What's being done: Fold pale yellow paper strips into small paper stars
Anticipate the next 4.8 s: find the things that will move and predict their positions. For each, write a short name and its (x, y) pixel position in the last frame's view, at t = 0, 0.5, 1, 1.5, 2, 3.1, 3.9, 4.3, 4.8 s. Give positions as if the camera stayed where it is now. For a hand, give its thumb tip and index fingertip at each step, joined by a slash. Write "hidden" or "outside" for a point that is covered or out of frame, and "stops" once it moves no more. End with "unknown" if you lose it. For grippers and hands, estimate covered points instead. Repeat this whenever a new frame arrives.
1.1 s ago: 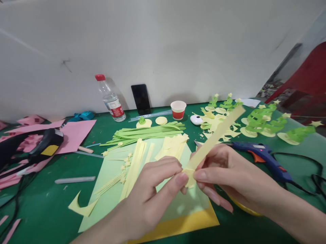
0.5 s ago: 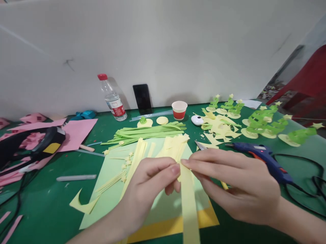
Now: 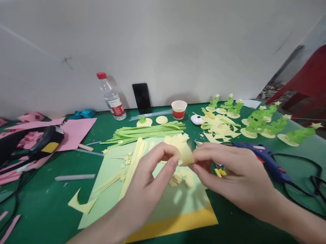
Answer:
pale yellow paper strip: (185, 155) (167, 156) (171, 159) (230, 198) (206, 155) (194, 158) (189, 166) (182, 166) (187, 166)
left hand: (176, 157)/(181, 177) (183, 165)/(189, 175) (185, 169)/(188, 178) (192, 178)/(206, 188) (186, 170)/(186, 175) (191, 173)/(195, 211) (197, 177)/(186, 179) (183, 169)/(193, 178) (185, 166)/(196, 175)
right hand: (196, 158)/(190, 175) (187, 168)/(191, 183) (190, 174)/(199, 199) (195, 182)/(214, 197) (194, 164)/(194, 183) (188, 167)/(193, 189) (198, 164)/(197, 182) (189, 170)/(195, 183) (196, 165)/(208, 192)

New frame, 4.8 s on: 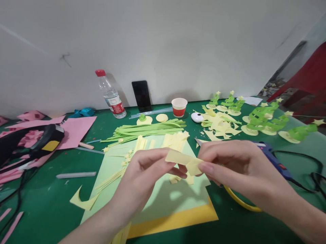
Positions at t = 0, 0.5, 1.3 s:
pale yellow paper strip: (187, 162) (194, 179) (191, 167)
left hand: (185, 163)/(197, 171) (193, 177)/(189, 176) (192, 164)/(193, 175)
right hand: (197, 162)/(209, 188) (192, 172)/(205, 194) (187, 163)/(199, 174)

